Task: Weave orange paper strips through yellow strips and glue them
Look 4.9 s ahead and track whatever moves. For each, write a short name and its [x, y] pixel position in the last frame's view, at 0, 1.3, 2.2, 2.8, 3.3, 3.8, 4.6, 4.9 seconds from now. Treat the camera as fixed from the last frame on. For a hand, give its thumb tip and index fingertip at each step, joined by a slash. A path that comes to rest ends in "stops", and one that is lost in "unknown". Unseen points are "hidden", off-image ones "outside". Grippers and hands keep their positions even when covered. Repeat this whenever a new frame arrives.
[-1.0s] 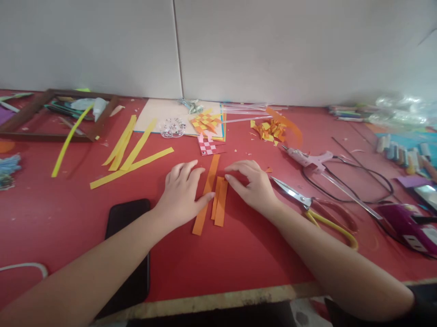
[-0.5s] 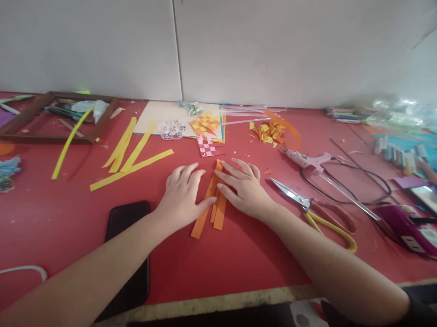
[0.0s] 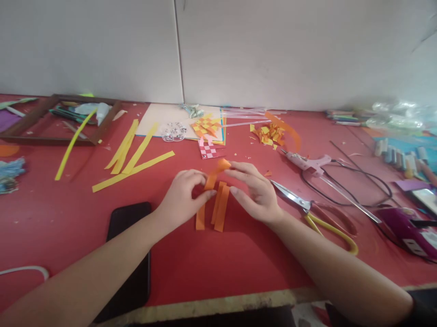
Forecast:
orange paper strip: [210, 182] [218, 188] [223, 181] [219, 178] stops
left hand: [214, 190]/[204, 191] [215, 195]/[215, 183] [210, 180]/[209, 177] [206, 176]/[206, 173] [202, 175]/[202, 171] stops
right hand: [233, 188]/[225, 175] [220, 204]/[223, 195] [229, 182]/[228, 173] [233, 175]/[234, 178] [234, 171]/[239, 168] [233, 172]/[234, 177] [235, 171]/[239, 177] [234, 172]/[239, 179]

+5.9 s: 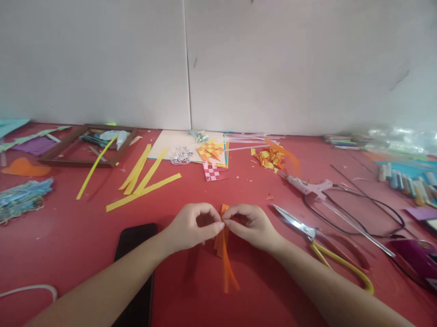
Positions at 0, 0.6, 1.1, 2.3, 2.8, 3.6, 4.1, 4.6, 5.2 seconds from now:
orange paper strip: [227, 259] [204, 256] [210, 242] [200, 222] [191, 211] stops
left hand: [223, 224]/[220, 227] [221, 227]/[217, 232] [220, 213]/[217, 219] [156, 173]/[151, 169] unknown
right hand: [225, 221]/[222, 224] [225, 222]/[227, 225] [228, 212]/[229, 213] [215, 202]/[220, 202] [211, 192]/[210, 191] [237, 201]/[236, 202] [235, 201]/[234, 203] [234, 202]/[233, 203] [238, 208]/[228, 201]

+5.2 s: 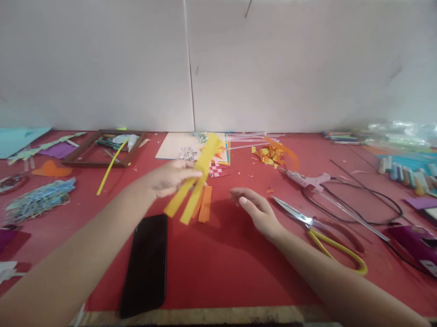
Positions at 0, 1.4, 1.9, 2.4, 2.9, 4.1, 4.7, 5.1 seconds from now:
yellow paper strip: [191, 184] [232, 223] [229, 227] [222, 215] [238, 225] [225, 205] [229, 206] [229, 202]
yellow paper strip: [188, 186] [231, 226] [222, 231] [221, 217] stops
yellow paper strip: [199, 184] [247, 225] [238, 222] stops
left hand: [203, 174]/[206, 175] [195, 195]/[194, 192] [231, 213]/[222, 203] [218, 203]/[214, 202] [236, 226]/[230, 225] [222, 208]/[229, 196] [225, 207]/[225, 197] [221, 201]/[221, 192]
right hand: [239, 198]/[231, 193] [233, 195]/[227, 196] [226, 197]/[227, 200] [238, 198]/[249, 176] [237, 203]/[237, 206] [237, 208]/[235, 206] [237, 208]/[239, 196] [236, 202]/[239, 190]

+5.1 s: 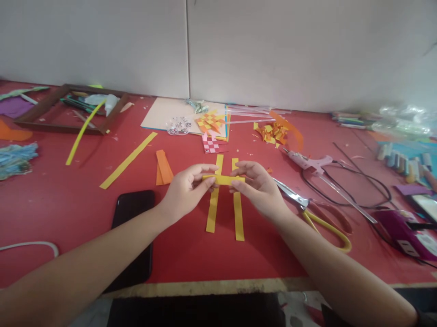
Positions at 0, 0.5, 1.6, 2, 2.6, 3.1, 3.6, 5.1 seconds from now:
yellow paper strip: [224, 180] [225, 175] [225, 173] [225, 174] [225, 197] [211, 212] [212, 215] [219, 208]
left hand: [216, 179]/[216, 168] [213, 173]/[214, 168] [213, 173]/[212, 167] [211, 172]/[212, 168] [220, 195]/[226, 196] [226, 201]/[220, 206] [224, 198]/[220, 205] [224, 198]/[216, 201]
right hand: [233, 180]/[237, 167] [238, 175]/[242, 167] [241, 173]/[243, 168] [241, 173]/[244, 174] [232, 188]/[232, 189] [227, 194]/[229, 196] [228, 199]/[232, 200] [225, 199]/[228, 204]

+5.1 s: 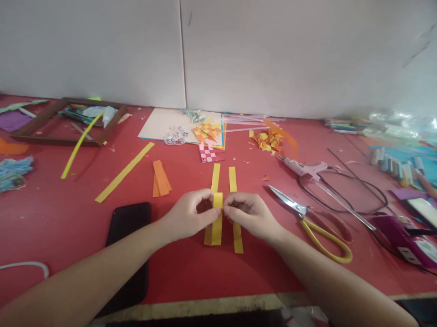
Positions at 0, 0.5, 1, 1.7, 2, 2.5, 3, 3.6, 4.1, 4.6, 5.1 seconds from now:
yellow paper strip: [217, 220] [218, 224] [221, 231] [222, 229] [207, 216] [195, 218] [198, 212] stops
yellow paper strip: [214, 187] [214, 187] [214, 187] [214, 187] [214, 187] [217, 207] [232, 193] [227, 202] [220, 183] stops
left hand: [221, 209]/[214, 212] [220, 214]/[212, 217] [225, 222]/[216, 221] [224, 214]/[219, 216] [206, 201]/[199, 205] [189, 192]/[194, 175] [226, 217]/[217, 179] [228, 214]/[218, 205] [212, 186]/[208, 178] [207, 182]/[204, 175] [205, 179]/[203, 172]
right hand: [223, 210]/[225, 216] [225, 215]/[225, 218] [228, 218]/[229, 221] [234, 207]/[235, 211] [249, 176]/[249, 177] [217, 201]/[215, 186] [242, 182]/[243, 173] [238, 182]/[239, 185] [240, 182]/[245, 176] [240, 182]/[244, 177] [242, 179]/[246, 174]

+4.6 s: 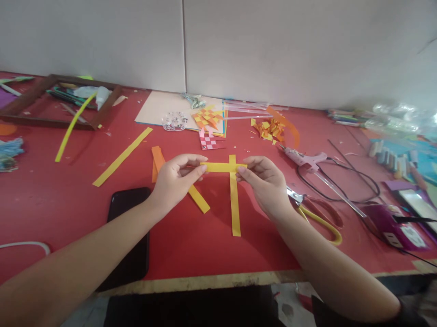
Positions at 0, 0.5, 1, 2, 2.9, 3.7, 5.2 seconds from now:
yellow paper strip: [221, 167] [221, 166] [222, 166] [208, 222] [203, 194] [197, 213] [197, 213]
yellow paper strip: [234, 195] [234, 195] [234, 195] [234, 195] [234, 195] [222, 178] [221, 182]
left hand: [207, 167]/[205, 161] [205, 164]/[203, 158] [205, 165]/[203, 163] [219, 201]/[213, 205] [204, 177]/[199, 183] [224, 191]/[213, 183] [220, 183]/[220, 172]
right hand: [240, 168]/[245, 164] [243, 165]/[247, 161] [246, 164]/[250, 160] [222, 196]/[225, 200] [232, 177]/[230, 162] [240, 173]/[242, 162] [232, 189]/[222, 167]

